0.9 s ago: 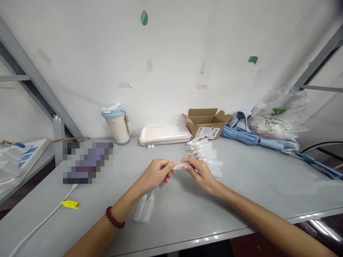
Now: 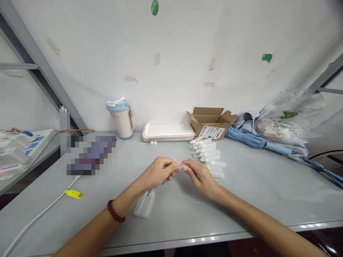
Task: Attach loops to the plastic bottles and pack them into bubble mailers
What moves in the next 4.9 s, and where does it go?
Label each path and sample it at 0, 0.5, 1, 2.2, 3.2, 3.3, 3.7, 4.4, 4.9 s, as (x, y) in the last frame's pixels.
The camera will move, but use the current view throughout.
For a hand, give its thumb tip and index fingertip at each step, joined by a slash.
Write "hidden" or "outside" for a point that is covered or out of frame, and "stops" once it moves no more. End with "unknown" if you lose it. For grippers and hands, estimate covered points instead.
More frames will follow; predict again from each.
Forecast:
small translucent plastic bottle with loop: (182, 166) (183, 167) (192, 159) (193, 166) hidden hidden hidden hidden hidden
small translucent plastic bottle with loop: (148, 203) (148, 203) (148, 203) (160, 186) (175, 164) (176, 164) (180, 164) (183, 162) (183, 161)
small white bottle cap: (152, 143) (152, 143) (152, 143) (155, 151) (169, 155) (171, 156) (173, 161) (176, 159) (176, 159)
left hand: (181, 162)/(176, 175) (180, 164)/(178, 173) (151, 149)/(154, 141) (157, 152)/(159, 150) (171, 155)/(172, 152) (171, 156)/(173, 154) (176, 158)/(174, 162) (178, 158)/(174, 169) (178, 158)/(175, 169)
right hand: (185, 167)/(181, 171) (184, 160)/(189, 174) (191, 161)/(190, 163) (160, 204)/(157, 196) (179, 169)/(179, 168) (179, 168)/(180, 166) (182, 161)/(183, 161) (183, 158)/(185, 159) (182, 158)/(187, 161)

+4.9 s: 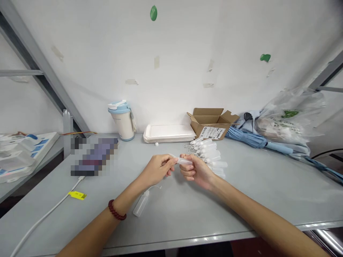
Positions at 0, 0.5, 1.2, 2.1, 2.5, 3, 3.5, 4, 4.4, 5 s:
small translucent plastic bottle with loop: (183, 161) (183, 161) (184, 161) (183, 162) (182, 162) (182, 163) (183, 166) (183, 167) (187, 151) (191, 154)
small white bottle cap: (176, 160) (176, 159) (178, 160) (177, 162) (177, 161) (177, 163) (178, 166) (178, 167) (181, 149) hidden
left hand: (178, 159)/(176, 169) (180, 166)/(183, 159) (178, 158)/(180, 163) (180, 162)/(177, 170) (179, 159)/(177, 171) (180, 163)/(177, 171) (181, 165)/(172, 175) (180, 170)/(176, 171) (158, 151)/(160, 146) (157, 151)/(160, 145)
right hand: (183, 158)/(187, 161) (183, 159)/(188, 162) (183, 156)/(189, 163) (183, 156)/(186, 159) (183, 154)/(186, 159) (182, 155)/(185, 160) (180, 158)/(182, 162) (180, 160)/(183, 164) (188, 154)/(184, 149) (198, 159)/(192, 158)

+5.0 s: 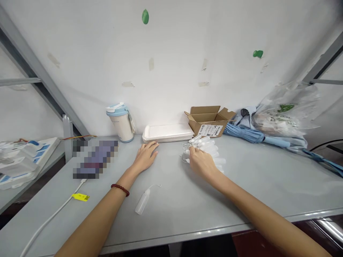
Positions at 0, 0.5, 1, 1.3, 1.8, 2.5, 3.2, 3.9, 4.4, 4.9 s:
small translucent plastic bottle with loop: (143, 202) (143, 202) (143, 202) (143, 202) (143, 202) (142, 204) (171, 161) (176, 163) (178, 162) (180, 162)
small white bottle cap: hidden hidden hidden hidden hidden (158, 154) (162, 154) (171, 158) stops
left hand: (156, 151)/(159, 145) (158, 151)/(160, 146) (157, 152)/(162, 153) (157, 153)/(162, 153) (158, 153)/(163, 153) (158, 154)/(163, 154) (166, 153)/(167, 151) (172, 157)/(173, 154) (175, 157)/(173, 157) (177, 157)/(176, 157)
right hand: (197, 157)/(191, 156) (193, 163)/(189, 158) (190, 163)/(188, 156) (192, 166)/(188, 158) (187, 165)/(187, 159) (150, 218)/(145, 194) (175, 172)/(168, 168) (175, 166)/(174, 165) (178, 160)/(181, 161) (180, 157)/(183, 160)

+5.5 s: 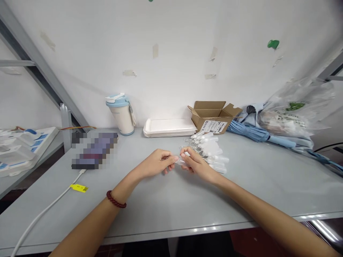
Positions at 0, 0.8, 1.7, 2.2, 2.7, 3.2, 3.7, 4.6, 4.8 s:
small translucent plastic bottle with loop: (181, 161) (184, 161) (186, 152) (189, 151) (188, 153) (188, 152) (188, 153) (187, 155) (182, 150)
small white bottle cap: (176, 159) (179, 161) (182, 151) (184, 149) (184, 152) (184, 152) (184, 153) (183, 156) (178, 150)
left hand: (179, 158)/(175, 168) (183, 159)/(178, 171) (179, 154)/(178, 162) (180, 155)/(177, 161) (179, 152)/(177, 159) (178, 152)/(176, 160) (179, 153)/(175, 160) (181, 157)/(182, 165) (175, 152)/(175, 159)
right hand: (181, 154)/(182, 158) (183, 149)/(186, 156) (189, 142)/(194, 152) (192, 139)/(195, 149) (191, 141)/(192, 151) (192, 141)/(192, 151) (189, 143)/(192, 153) (189, 143)/(191, 154) (190, 143)/(189, 149)

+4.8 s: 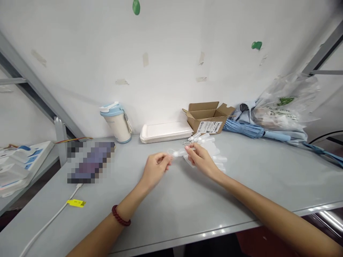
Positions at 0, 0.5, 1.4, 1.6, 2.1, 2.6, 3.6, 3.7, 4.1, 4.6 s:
small translucent plastic bottle with loop: (180, 153) (151, 133) (152, 148) stops
small white bottle cap: (175, 153) (146, 134) (148, 149) stops
left hand: (173, 156)/(173, 163) (144, 140)/(147, 142) (142, 146)/(144, 142) (151, 149)/(153, 146) (168, 154)/(170, 158) (170, 154)/(170, 160) (171, 155)/(172, 157) (172, 155)/(173, 157) (173, 157)/(173, 159) (173, 158)/(173, 162)
right hand: (186, 146)/(187, 152) (188, 158)/(185, 156) (186, 164)/(186, 160) (185, 164)/(184, 161) (182, 162)/(181, 159) (180, 163)/(180, 159) (179, 166)/(178, 161) stops

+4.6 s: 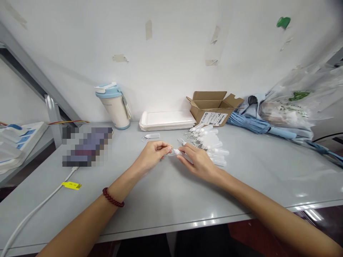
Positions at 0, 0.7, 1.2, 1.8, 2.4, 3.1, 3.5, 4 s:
small translucent plastic bottle with loop: (178, 153) (179, 152) (180, 148) (181, 149) (182, 148) (152, 138) stops
left hand: (173, 147)/(173, 151) (176, 151)/(175, 152) (174, 147)/(175, 144) (174, 148)/(176, 150) (168, 144)/(172, 144) (143, 141)/(143, 146) (143, 140)/(143, 141) (141, 139)/(142, 139)

